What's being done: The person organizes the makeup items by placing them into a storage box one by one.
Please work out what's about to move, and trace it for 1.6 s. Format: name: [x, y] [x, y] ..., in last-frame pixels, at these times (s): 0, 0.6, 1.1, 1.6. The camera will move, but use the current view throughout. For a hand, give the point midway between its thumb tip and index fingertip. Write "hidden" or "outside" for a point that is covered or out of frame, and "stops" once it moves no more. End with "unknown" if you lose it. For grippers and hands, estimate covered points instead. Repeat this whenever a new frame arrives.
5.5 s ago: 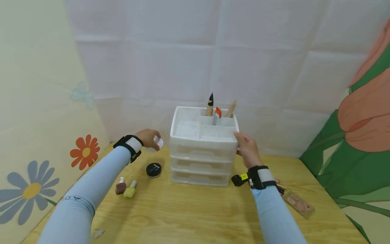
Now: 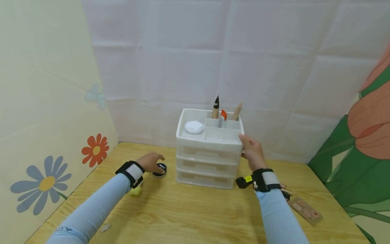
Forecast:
round jar with navy lid: [160, 170] [161, 169] [161, 169] [159, 162]

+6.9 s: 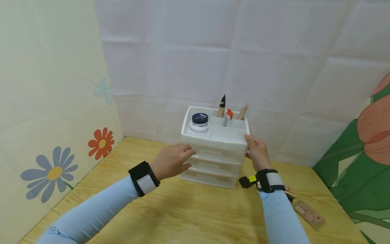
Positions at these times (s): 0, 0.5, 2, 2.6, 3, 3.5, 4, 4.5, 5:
clear plastic drawer: [213, 152] [214, 151] [213, 153] [212, 160] [213, 165] [213, 170] stops
left hand: [201, 159] [221, 153] [226, 158] [227, 166] [228, 175] [227, 182] [227, 185] [203, 168] [155, 153]

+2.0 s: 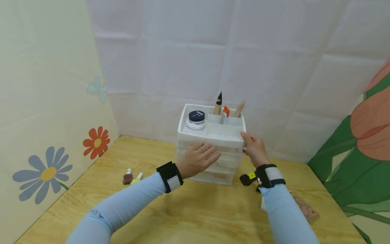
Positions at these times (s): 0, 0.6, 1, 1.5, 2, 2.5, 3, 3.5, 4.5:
clear plastic drawer: [210, 150] [210, 158] [210, 163] [210, 167] stops
left hand: [223, 155] [224, 164] [225, 173] [225, 180] [224, 182] [200, 166] [152, 152] [138, 174] [136, 181]

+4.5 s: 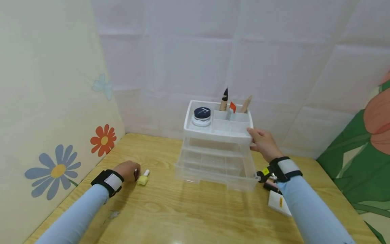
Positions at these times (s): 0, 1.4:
maroon nail polish bottle: [136, 174] [194, 143]
left hand: [143, 178] [200, 151]

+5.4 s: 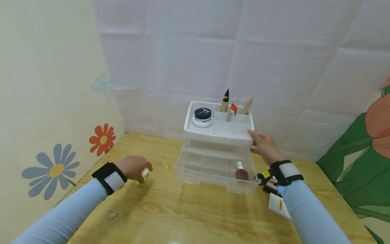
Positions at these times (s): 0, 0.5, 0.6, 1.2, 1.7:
yellow nail polish bottle: [144, 176] [143, 179] [144, 179] [145, 179] [149, 170]

